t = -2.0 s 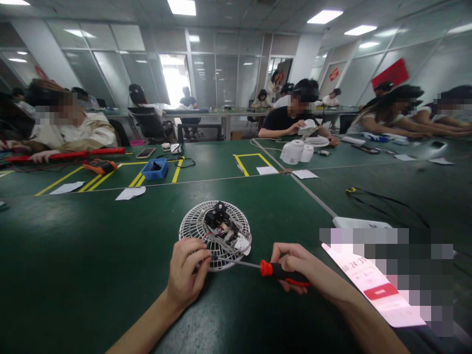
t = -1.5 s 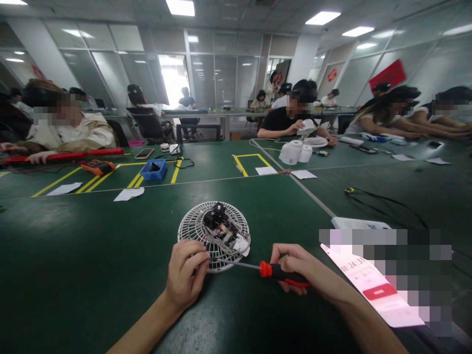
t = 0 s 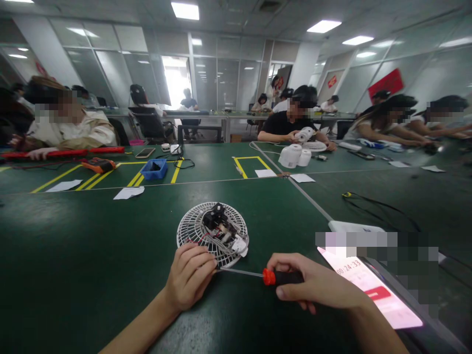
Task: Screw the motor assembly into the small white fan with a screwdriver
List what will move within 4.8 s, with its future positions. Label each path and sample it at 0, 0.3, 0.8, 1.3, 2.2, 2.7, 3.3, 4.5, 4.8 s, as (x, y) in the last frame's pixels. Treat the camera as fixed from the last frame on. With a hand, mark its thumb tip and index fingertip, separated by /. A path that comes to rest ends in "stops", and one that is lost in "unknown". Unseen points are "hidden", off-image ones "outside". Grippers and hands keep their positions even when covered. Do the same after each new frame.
red and black screwdriver: (269, 277) (274, 262) (276, 253) (274, 253) (274, 248) (273, 249) (264, 248) stops
left hand: (210, 267)/(216, 264) (203, 250)/(200, 238) (209, 232)/(199, 212) (210, 234)/(200, 214) (212, 234)/(201, 215) (211, 234)/(202, 216) (201, 236)/(192, 217) stops
right hand: (275, 295)/(269, 280) (275, 275)/(272, 265) (275, 262)/(274, 257) (272, 262)/(273, 257) (274, 262)/(281, 255) (273, 262)/(276, 252) (261, 250)/(264, 252) (259, 259)/(272, 250) (261, 241)/(265, 255)

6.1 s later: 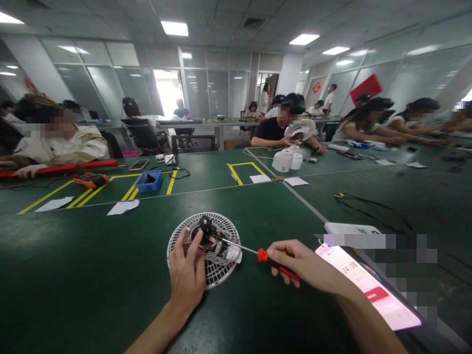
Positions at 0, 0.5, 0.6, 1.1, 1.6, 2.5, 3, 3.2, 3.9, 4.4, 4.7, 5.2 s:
left hand: (198, 251)/(200, 232) (199, 252)/(208, 236) (200, 252)/(208, 236) (200, 254)/(210, 237) (203, 255)/(211, 238) (204, 250)/(208, 239) (205, 252)/(210, 238) (205, 252)/(210, 238) (217, 262)/(208, 238) (218, 267)/(207, 237) (219, 270)/(209, 238) (217, 268)/(215, 241)
right hand: (263, 252)/(267, 263) (261, 254)/(264, 258) (263, 260)/(262, 250) (265, 262)/(261, 253) (264, 255)/(264, 251) (264, 245)/(264, 254) (264, 245)/(264, 255) (264, 245)/(263, 256) (263, 246)/(260, 256) (263, 253)/(267, 247) (262, 242)/(262, 254) (264, 249)/(270, 245)

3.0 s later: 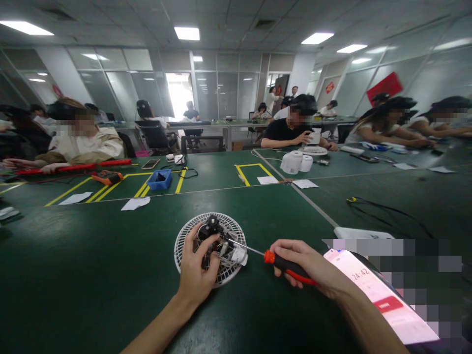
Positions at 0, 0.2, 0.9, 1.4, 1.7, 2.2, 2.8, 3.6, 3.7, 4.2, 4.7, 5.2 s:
left hand: (211, 251)/(217, 237) (211, 251)/(216, 237) (223, 261)/(215, 237) (224, 266)/(214, 236) (224, 269)/(216, 237) (223, 267)/(221, 240) stops
right hand: (270, 246)/(270, 257) (270, 246)/(269, 258) (269, 247)/(266, 258) (269, 254)/(273, 249) (268, 244)/(268, 256) (270, 251)/(276, 247) (271, 254)/(278, 250) (271, 247)/(277, 249) (271, 240)/(272, 251) (272, 253)/(280, 249) (270, 250)/(278, 251) (275, 246)/(269, 250)

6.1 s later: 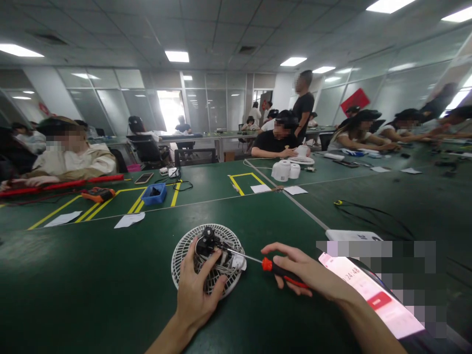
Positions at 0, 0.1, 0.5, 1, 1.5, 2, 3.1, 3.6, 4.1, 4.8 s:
right hand: (269, 257)/(262, 255) (269, 260)/(264, 254) (269, 252)/(265, 256) (269, 253)/(268, 256) (273, 254)/(270, 249) (274, 245)/(269, 252) (274, 254)/(274, 251) (274, 241)/(269, 251) (274, 256)/(275, 250) (272, 257)/(270, 244)

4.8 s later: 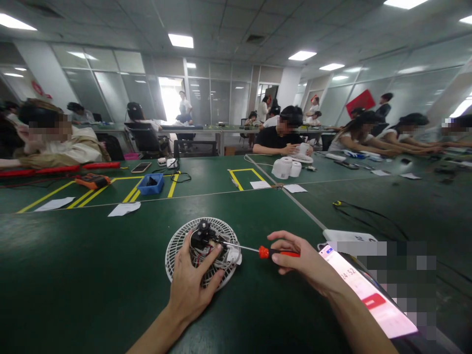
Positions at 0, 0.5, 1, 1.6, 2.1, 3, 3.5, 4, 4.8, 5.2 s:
right hand: (270, 253)/(268, 239) (269, 255)/(269, 248) (266, 246)/(263, 257) (268, 254)/(269, 252) (269, 247)/(263, 253) (268, 249)/(263, 250) (269, 259)/(269, 239) (271, 247)/(265, 246) (274, 237)/(267, 250) (269, 252)/(269, 249)

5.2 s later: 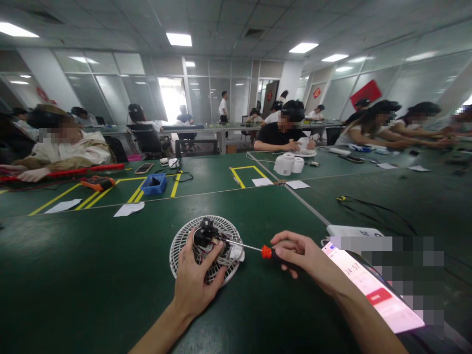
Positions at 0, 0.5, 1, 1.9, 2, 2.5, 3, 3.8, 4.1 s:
red and black screwdriver: (266, 252) (266, 252) (267, 253) (271, 249) (272, 244) (266, 247) (265, 253) stops
left hand: (217, 264)/(220, 243) (217, 265)/(220, 244) (218, 265)/(220, 243) (218, 264)/(221, 241) (218, 264)/(220, 241) (215, 262)/(198, 240) (216, 237)/(201, 213) (212, 238)/(196, 217) (206, 240)/(188, 219)
right hand: (271, 248)/(271, 246) (273, 264)/(272, 250) (272, 249)/(269, 246) (276, 245)/(274, 245) (277, 241)/(275, 242) (270, 251)/(269, 246) (264, 262)/(262, 252) (262, 261)/(257, 253) (261, 261)/(257, 252)

